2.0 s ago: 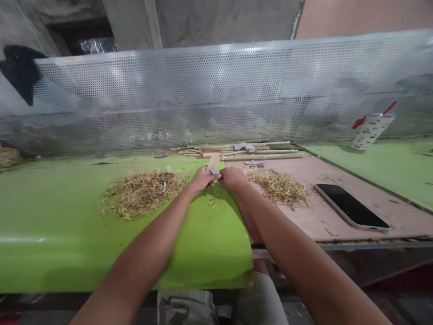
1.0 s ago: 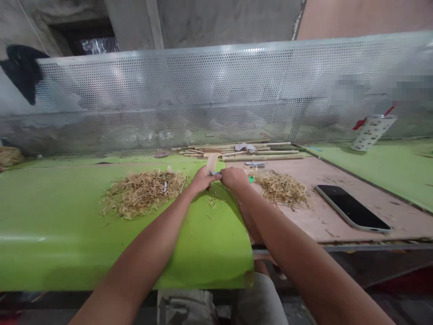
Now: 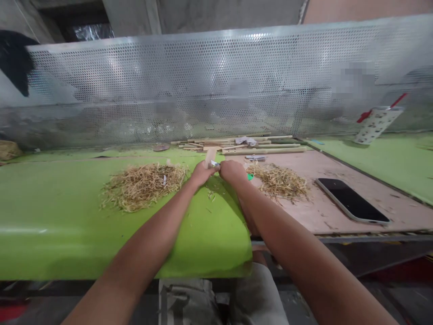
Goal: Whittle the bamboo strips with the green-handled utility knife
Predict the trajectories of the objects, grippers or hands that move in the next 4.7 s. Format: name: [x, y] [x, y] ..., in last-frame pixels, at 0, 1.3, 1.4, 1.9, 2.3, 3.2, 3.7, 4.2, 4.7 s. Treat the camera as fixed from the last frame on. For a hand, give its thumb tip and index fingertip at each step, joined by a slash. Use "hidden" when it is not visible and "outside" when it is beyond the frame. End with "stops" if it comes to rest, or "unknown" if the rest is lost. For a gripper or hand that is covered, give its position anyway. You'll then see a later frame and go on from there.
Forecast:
flat bamboo strip: [210, 159] [210, 161] [210, 161] [211, 160] [210, 160] [210, 160] [211, 159] [210, 175] [210, 179]
green-handled utility knife: [221, 167] [221, 168] [221, 168] [221, 168] [222, 166] [225, 163] [228, 161] [224, 167] [223, 169]

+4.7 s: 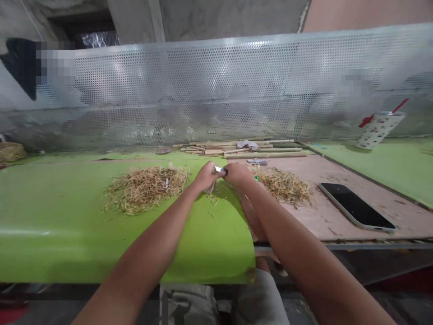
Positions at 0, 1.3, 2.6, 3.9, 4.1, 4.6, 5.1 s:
flat bamboo strip: [212, 182] [219, 168] [214, 164] stops
green-handled utility knife: [225, 172] [234, 160] [224, 174] stops
right hand: [224, 175]/[226, 176] [226, 159]/[227, 162] [224, 173]/[226, 174] stops

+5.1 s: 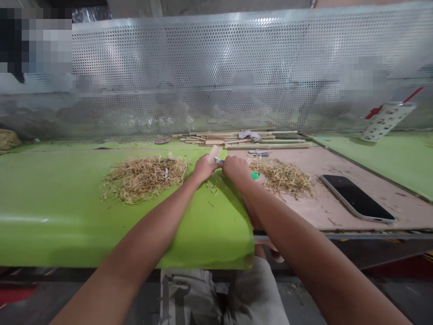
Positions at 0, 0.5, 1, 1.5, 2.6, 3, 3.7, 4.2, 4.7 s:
green-handled utility knife: [225, 163] [224, 163] [225, 164] [226, 159] [233, 155] [234, 150] [230, 154] [223, 162] [223, 161]
left hand: [224, 164]/[216, 163] [223, 163]/[215, 165] [225, 165]/[216, 162] [224, 160]/[217, 165] [209, 152]/[207, 147] [214, 160]/[212, 154] [221, 163]/[219, 161] [221, 160]/[218, 167] [222, 160]/[218, 167]
right hand: [223, 164]/[226, 164] [225, 163]/[226, 164] [221, 166]/[225, 166] [226, 162]/[227, 163] [227, 157]/[230, 160] [227, 153]/[230, 154] [226, 160]/[228, 152] [220, 166]/[222, 164] [221, 165]/[224, 165]

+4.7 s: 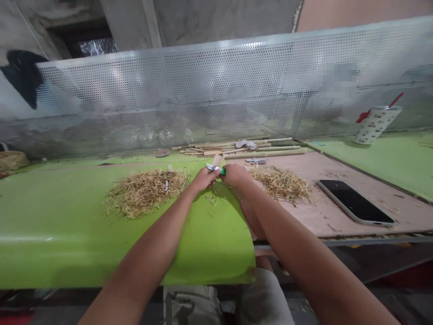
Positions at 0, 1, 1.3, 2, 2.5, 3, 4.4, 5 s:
green-handled utility knife: [223, 172] [221, 171] [222, 171] [221, 173] [221, 171] [229, 164] [225, 173] [222, 173]
right hand: [220, 175]/[224, 176] [219, 176]/[222, 173] [223, 174]/[226, 174] [218, 178]/[223, 178] [223, 172]/[226, 173] [228, 168]/[230, 169] [222, 178]/[224, 177] [222, 172]/[224, 173]

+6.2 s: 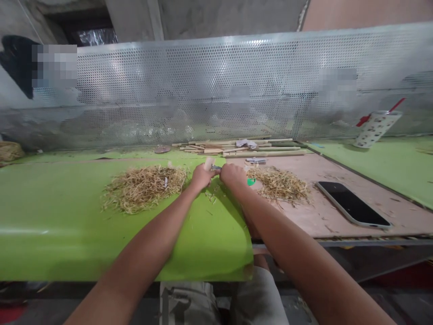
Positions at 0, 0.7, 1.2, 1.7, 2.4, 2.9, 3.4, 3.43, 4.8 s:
right hand: [222, 171]/[224, 172] [222, 174]/[224, 173] [221, 174]/[217, 163] [221, 168]/[219, 166] [221, 170]/[219, 167] [222, 169]/[221, 164] [222, 172]/[221, 164] [222, 172]/[221, 163] [224, 170]/[223, 170]

